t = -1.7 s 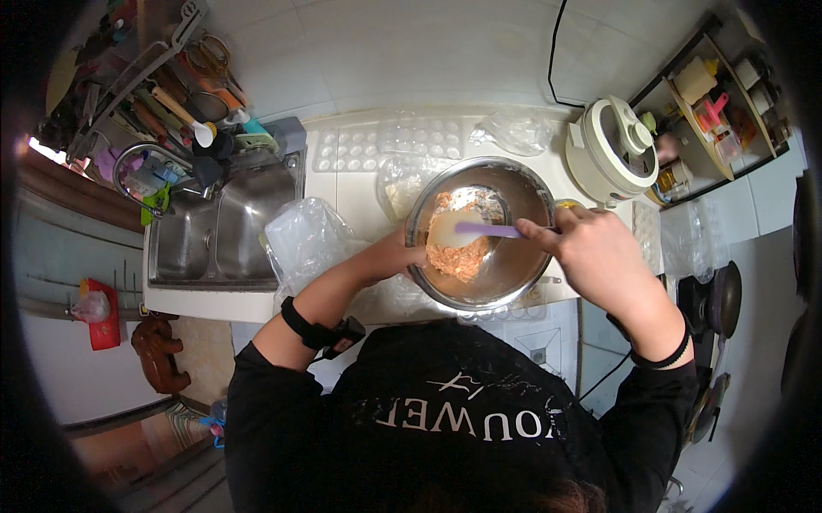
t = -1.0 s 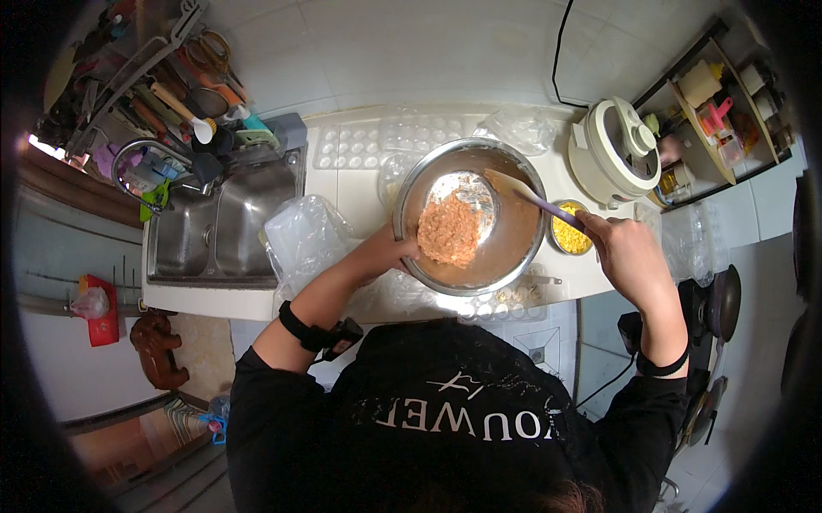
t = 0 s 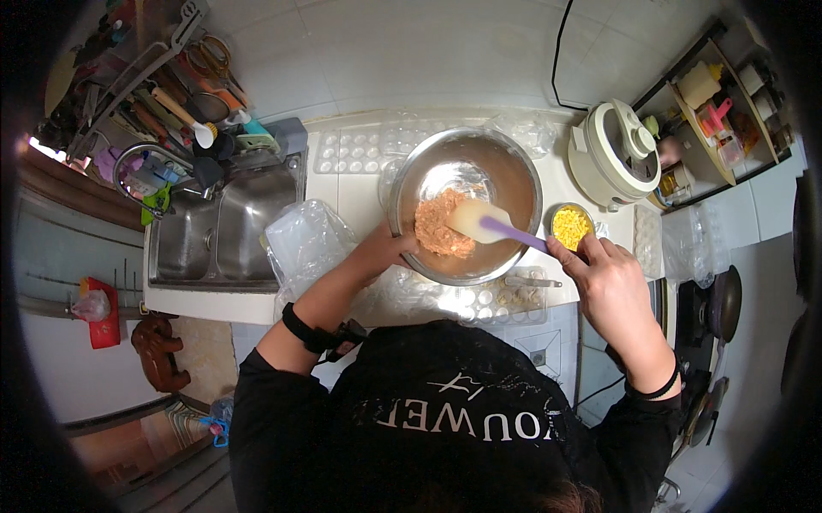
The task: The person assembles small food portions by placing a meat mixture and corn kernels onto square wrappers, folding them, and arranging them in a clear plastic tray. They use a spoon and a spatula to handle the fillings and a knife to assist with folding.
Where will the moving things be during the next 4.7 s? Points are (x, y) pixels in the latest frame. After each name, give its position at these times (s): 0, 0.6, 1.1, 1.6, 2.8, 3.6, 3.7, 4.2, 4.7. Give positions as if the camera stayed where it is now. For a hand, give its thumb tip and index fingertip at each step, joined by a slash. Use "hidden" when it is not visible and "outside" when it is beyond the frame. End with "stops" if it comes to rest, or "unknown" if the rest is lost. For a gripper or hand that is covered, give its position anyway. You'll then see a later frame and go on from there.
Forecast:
large steel mixing bowl with meat filling: (466, 206) (483, 235) (479, 243) (484, 241) (459, 194) (465, 211) stops
silicone spatula with purple handle: (516, 235) (504, 203) (498, 234) (501, 232) (495, 227) (542, 202) (538, 198) (541, 190) (526, 199)
left hand: (418, 247)/(423, 213) (412, 257)/(427, 223) (419, 264)/(427, 219) (432, 265)/(434, 221) (411, 247)/(402, 207) (407, 254)/(406, 207) (408, 258)/(409, 198) (414, 259)/(415, 192) (410, 254)/(409, 202)
right hand: (582, 270)/(558, 243) (577, 221)/(554, 201) (575, 234)/(545, 219) (565, 252)/(535, 229) (568, 276)/(535, 236) (589, 225)/(582, 219) (585, 217)/(578, 213) (591, 212)/(572, 201) (594, 218)/(570, 199)

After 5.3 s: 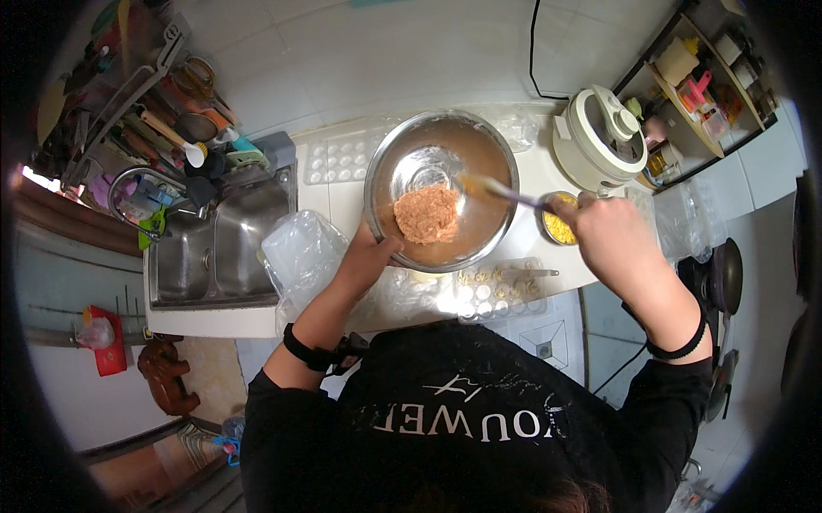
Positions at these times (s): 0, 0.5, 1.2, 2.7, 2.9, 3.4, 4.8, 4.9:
large steel mixing bowl with meat filling: (442, 191) (446, 197) (416, 177) (467, 216) (470, 221) (480, 234) (461, 236) (469, 238)
silicone spatula with purple handle: (516, 196) (516, 198) (467, 217) (493, 215) (534, 182) (537, 196) (543, 182) (538, 172)
left hand: (399, 243)/(392, 208) (406, 247)/(394, 208) (391, 234)/(374, 205) (409, 255)/(407, 223) (415, 257)/(415, 227) (426, 274)/(425, 240) (441, 291)/(420, 266) (447, 292)/(427, 268)
right hand: (582, 218)/(559, 196) (562, 222)/(550, 203) (527, 266)/(503, 231) (547, 232)/(530, 210) (590, 223)/(576, 197) (589, 227)/(573, 206) (566, 237)/(563, 229) (558, 231)/(565, 225)

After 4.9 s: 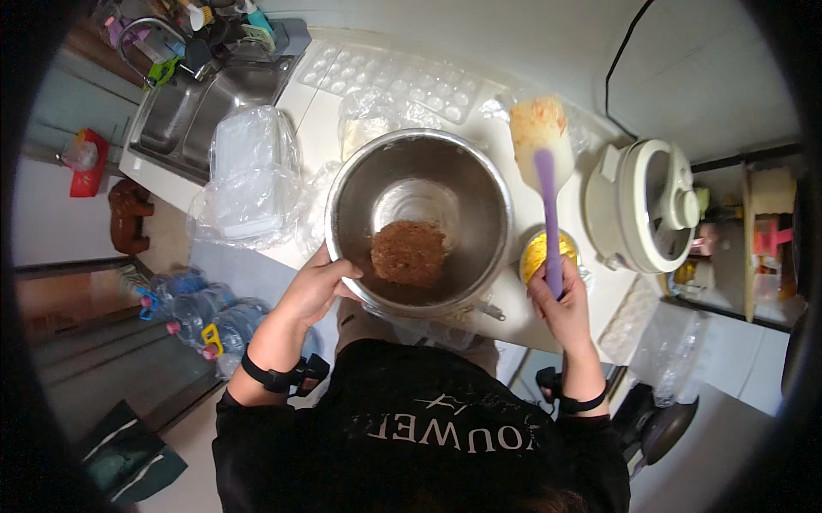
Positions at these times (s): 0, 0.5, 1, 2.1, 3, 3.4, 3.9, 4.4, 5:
large steel mixing bowl with meat filling: (420, 223) (433, 234) (437, 224) (479, 204) (492, 201) (496, 201) (497, 216) (499, 217) (473, 209)
silicone spatula with purple handle: (548, 195) (558, 198) (554, 191) (619, 195) (632, 221) (630, 225) (609, 225) (602, 228) (536, 221)
left hand: (354, 270)/(355, 229) (359, 269)/(368, 233) (362, 265)/(371, 232) (352, 345)/(364, 346) (382, 314)/(378, 309) (380, 307)/(377, 300) (376, 297)/(375, 286) (374, 291)/(377, 278) (388, 238)/(390, 216)
right hand: (528, 280)/(540, 278) (504, 278)/(522, 272) (505, 268)/(520, 263) (547, 243)/(564, 246) (552, 261)/(573, 272) (549, 264)/(568, 271) (537, 261)/(550, 266) (537, 249)/(549, 254) (502, 257)/(507, 259)

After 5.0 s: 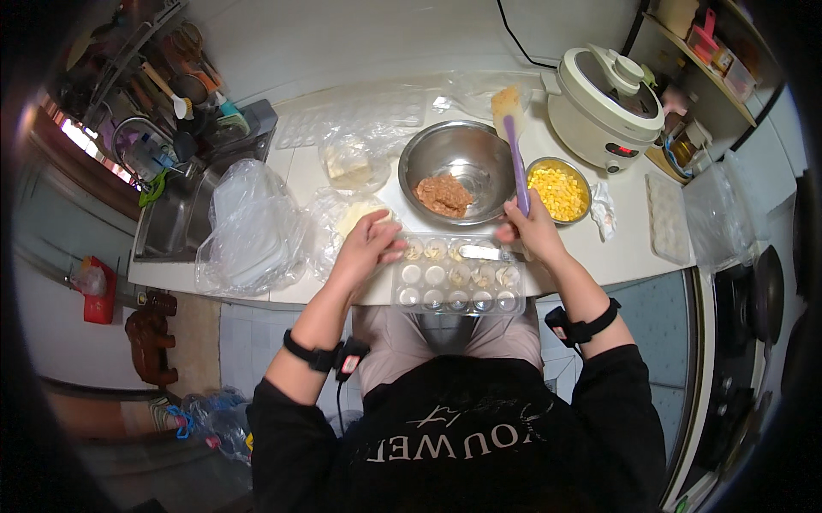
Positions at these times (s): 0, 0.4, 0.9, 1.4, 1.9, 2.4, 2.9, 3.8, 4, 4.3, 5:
silicone spatula with purple handle: (516, 154) (498, 175) (479, 157) (477, 161) (527, 175) (530, 214) (504, 216) (453, 238) (459, 241) (486, 237) (474, 230)
square dough wrapper: (358, 218) (358, 218) (358, 218) (358, 218) (358, 218) (348, 214) (358, 182) (363, 219) (365, 220) (348, 209) (384, 226)
left hand: (391, 224)/(388, 214) (406, 195)/(397, 177) (403, 182)/(405, 168) (408, 176)/(403, 156) (349, 225)/(338, 218) (344, 203)/(339, 204) (340, 183)/(359, 167) (336, 213)/(375, 186) (338, 215)/(375, 187) (313, 211)/(343, 183) (349, 212)/(389, 187)
right hand: (508, 203)/(514, 206) (542, 198)/(530, 178) (525, 156)/(510, 152) (525, 158)/(506, 150) (559, 217)/(546, 205) (553, 268)/(539, 252) (531, 279)/(519, 250) (518, 282)/(486, 249) (525, 285)/(494, 253) (547, 276)/(522, 248) (518, 288)/(501, 259)

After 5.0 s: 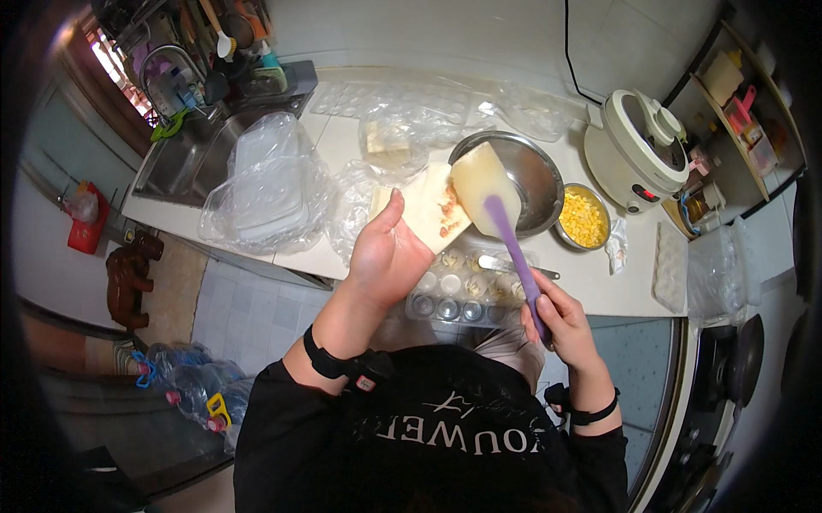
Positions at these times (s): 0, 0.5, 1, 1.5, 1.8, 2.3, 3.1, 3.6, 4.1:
silicone spatula with purple handle: (507, 235) (528, 241) (536, 234) (534, 230) (568, 219) (521, 259) (533, 246) (529, 235) (546, 192)
square dough wrapper: (434, 208) (400, 190) (432, 212) (438, 233) (401, 199) (419, 197) (404, 185) (387, 181) (385, 188)
left hand: (396, 187)/(439, 173) (354, 177)/(400, 156) (399, 188)/(444, 176) (400, 197)/(450, 194) (354, 176)/(403, 162) (381, 176)/(425, 162) (365, 171)/(405, 150) (352, 170)/(386, 149) (349, 176)/(381, 161)
right hand: (539, 298)/(526, 268) (558, 303)/(555, 270) (572, 291)/(569, 257) (588, 282)/(573, 247) (596, 273)/(593, 245) (551, 313)/(546, 291) (559, 303)/(554, 276) (575, 281)/(557, 249) (578, 219)/(567, 198)

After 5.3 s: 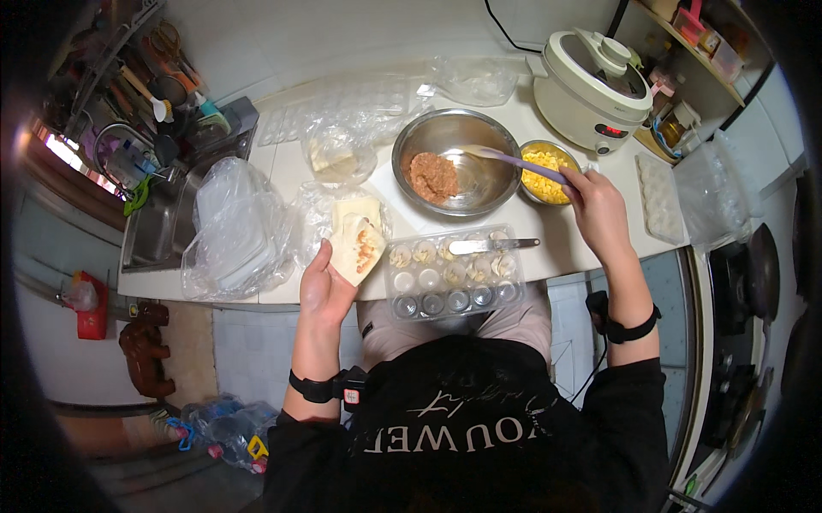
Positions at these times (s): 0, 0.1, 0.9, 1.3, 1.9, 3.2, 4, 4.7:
large steel mixing bowl with meat filling: (457, 163) (457, 163) (457, 163) (457, 163) (457, 163) (457, 163) (449, 165) (440, 172)
silicone spatula with purple handle: (521, 164) (522, 164) (466, 215) (456, 224) (481, 227) (513, 111) stops
square dough wrapper: (357, 240) (358, 239) (362, 232) (301, 239) (306, 251) (299, 269) (322, 259) (321, 259)
left hand: (325, 237)/(351, 223) (325, 235)/(351, 221) (321, 225)/(352, 206) (261, 235)/(294, 209) (267, 231)/(301, 208) (265, 258)/(288, 236) (289, 242)/(318, 224) (289, 250)/(317, 230)
right hand: (569, 190)/(566, 173) (573, 194)/(569, 180) (561, 257)/(537, 233) (544, 262)/(532, 239) (567, 239)/(546, 242) (536, 134)/(542, 121) (499, 182)/(500, 171) (537, 218)/(534, 203)

